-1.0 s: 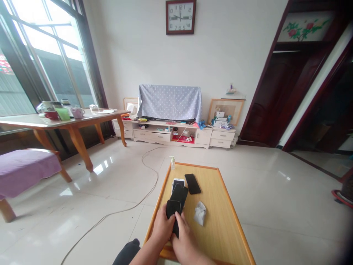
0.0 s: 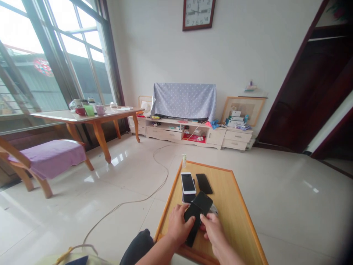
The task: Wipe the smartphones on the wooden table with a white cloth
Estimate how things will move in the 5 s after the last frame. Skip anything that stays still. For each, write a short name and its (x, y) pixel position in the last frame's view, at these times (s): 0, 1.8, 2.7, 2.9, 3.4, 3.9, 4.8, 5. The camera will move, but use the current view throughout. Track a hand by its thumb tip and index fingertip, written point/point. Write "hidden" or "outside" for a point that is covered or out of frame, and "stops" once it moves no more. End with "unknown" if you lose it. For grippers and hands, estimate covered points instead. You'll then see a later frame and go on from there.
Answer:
black smartphone: (192, 225) (184, 213) (184, 213) (184, 213) (184, 213) (184, 213) (186, 218) (186, 218)
large black smartphone: (201, 206) (196, 212) stops
white smartphone: (188, 183) (188, 171) stops
dark smartphone: (189, 198) (188, 182) (188, 181) (191, 179) (192, 175) (187, 179) stops
white cloth: (213, 210) (213, 210) (213, 210) (213, 210) (213, 210) (213, 210) (217, 230) (217, 229)
left hand: (192, 217)/(189, 206) (196, 181)/(187, 171) (192, 183)/(192, 172) (195, 182)/(196, 172) (195, 178)/(200, 177) (187, 195)/(189, 192) (185, 233)/(184, 215) (185, 234)/(184, 217)
right hand: (200, 214)/(202, 216) (207, 209)/(209, 207) (208, 208)/(209, 209) (208, 207)/(209, 209) (209, 205)/(209, 208) (213, 211)/(211, 212) (230, 241)/(230, 241) (232, 244)/(231, 244)

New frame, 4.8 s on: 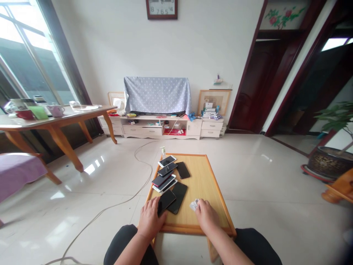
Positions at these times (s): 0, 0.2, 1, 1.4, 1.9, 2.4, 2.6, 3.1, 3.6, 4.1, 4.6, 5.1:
black smartphone: (165, 202) (165, 202) (181, 200) (192, 205) (185, 208) (185, 211) (185, 210) (184, 211) (183, 212) (183, 208) (188, 209) (187, 207)
white cloth: (194, 205) (194, 205) (197, 204) (200, 205) (198, 206) (197, 207) (197, 206) (193, 206) (188, 207) (190, 205) (180, 215) (180, 206)
left hand: (162, 212)/(161, 198) (162, 213)/(160, 200) (182, 210)/(179, 196) (192, 217)/(189, 202) (183, 225)/(181, 208) (186, 235)/(179, 211) (184, 233)/(179, 211) (183, 233)/(180, 215) (182, 232)/(180, 215) (180, 226)/(177, 208) stops
right hand: (199, 207)/(199, 208) (200, 209)/(199, 209) (202, 209)/(201, 210) (204, 208)/(201, 208) (200, 210)/(199, 211) (200, 212)/(199, 209) (202, 212)/(200, 209) (197, 216)/(194, 214) (192, 226)/(189, 211) (187, 226)/(185, 212) (185, 229)/(179, 218) (183, 221)/(178, 213)

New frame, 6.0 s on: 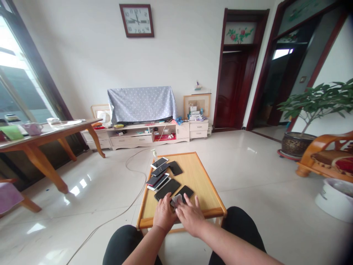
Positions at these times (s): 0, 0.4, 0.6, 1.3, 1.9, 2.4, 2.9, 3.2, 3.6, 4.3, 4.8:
white cloth: (176, 201) (174, 196) (183, 186) (180, 201) (187, 193) (192, 193) (196, 190) (184, 198) (184, 198) (185, 190) (188, 193)
left hand: (176, 210)/(172, 194) (176, 210)/(170, 193) (176, 211)/(170, 193) (177, 210)/(174, 200) (178, 201)/(178, 202) (176, 193)/(178, 198) (182, 206)/(178, 194) (178, 207)/(178, 195) (179, 208)/(178, 196) (179, 213)/(173, 195) (178, 215)/(173, 197)
right hand: (180, 205)/(175, 199) (175, 198)/(171, 196) (182, 192)/(179, 189) (185, 209)/(179, 205) (191, 197)/(187, 196) (196, 196)/(194, 195) (198, 192)/(196, 192) (183, 206)/(180, 200) (183, 206)/(180, 199) (178, 199)/(178, 194) (184, 201)/(183, 196)

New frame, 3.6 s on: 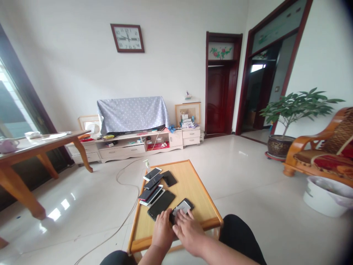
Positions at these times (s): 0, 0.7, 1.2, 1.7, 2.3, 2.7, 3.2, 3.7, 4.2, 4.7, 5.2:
black smartphone: (181, 211) (174, 217) (176, 217) (178, 213) (178, 211) (179, 208) (179, 211) (180, 210) (181, 209) (185, 207) (186, 205)
white cloth: (179, 212) (179, 203) (183, 206) (181, 208) (180, 209) (173, 208) (184, 196) (182, 212) (188, 201) (191, 202) (191, 200)
left hand: (173, 224)/(172, 210) (174, 230)/(167, 210) (173, 232)/(167, 212) (174, 227)/(169, 211) (175, 225)/(169, 210) (174, 224)/(170, 211) (176, 225)/(172, 212) (176, 223)/(173, 213) (176, 225)/(173, 213) (179, 221)/(177, 206) (181, 218)/(180, 212)
right hand: (177, 221)/(174, 214) (172, 214)/(172, 208) (178, 216)/(178, 209) (181, 217)/(178, 212) (181, 220)/(177, 215) (174, 216)/(171, 211) (182, 202)/(181, 196) (181, 222)/(178, 217) (189, 212)/(187, 203) (195, 210)/(190, 205) (193, 211)/(189, 203)

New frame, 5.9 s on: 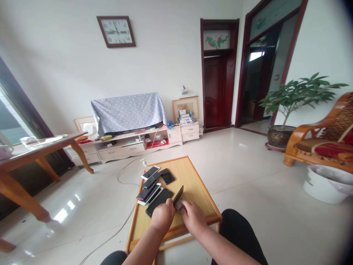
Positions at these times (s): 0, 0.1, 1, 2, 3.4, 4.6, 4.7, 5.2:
black smartphone: (178, 197) (177, 196) (175, 200) (168, 195) (182, 166) stops
black smartphone: (167, 176) (167, 176) (167, 176) (167, 176) (167, 176) (178, 187) (179, 189) (181, 189)
white cloth: (179, 205) (179, 207) (184, 186) (177, 206) (177, 204) (177, 204) (176, 207) (186, 200)
left hand: (171, 205)/(170, 206) (171, 205)/(170, 206) (168, 204)/(170, 206) (161, 201)/(163, 204) (165, 199)/(163, 191) (169, 205)/(170, 198) (169, 205)/(171, 203) (179, 198)/(180, 196)
right hand: (185, 210)/(180, 205) (184, 209)/(181, 206) (184, 182)/(183, 187) (178, 206)/(176, 204) (176, 166)/(181, 163) (176, 193)/(174, 189) (176, 197)/(173, 195) (188, 196)/(185, 195)

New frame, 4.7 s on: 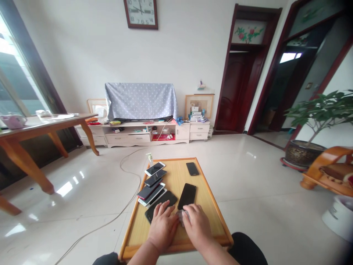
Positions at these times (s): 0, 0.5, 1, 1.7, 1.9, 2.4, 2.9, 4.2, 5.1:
black smartphone: (187, 197) (190, 198) (190, 202) (185, 220) (184, 216) (183, 219) (188, 214) (185, 219) (185, 214)
white cloth: (180, 216) (194, 211) (197, 212) (196, 209) (193, 206) (187, 215) (176, 222) (190, 206) (189, 201)
left hand: (178, 221)/(179, 218) (193, 217)/(193, 212) (193, 222)/(190, 212) (181, 249)/(174, 226) (181, 249)/(174, 224) (179, 249)/(172, 224) (177, 246)/(171, 224) (184, 253)/(180, 231) (181, 235)/(181, 233)
right hand: (187, 213)/(183, 208) (203, 214)/(198, 212) (210, 218)/(204, 218) (206, 214)/(202, 216) (197, 225)/(192, 219) (188, 235)/(183, 224) (178, 245)/(167, 234) (197, 227)/(192, 214) (196, 222)/(192, 205)

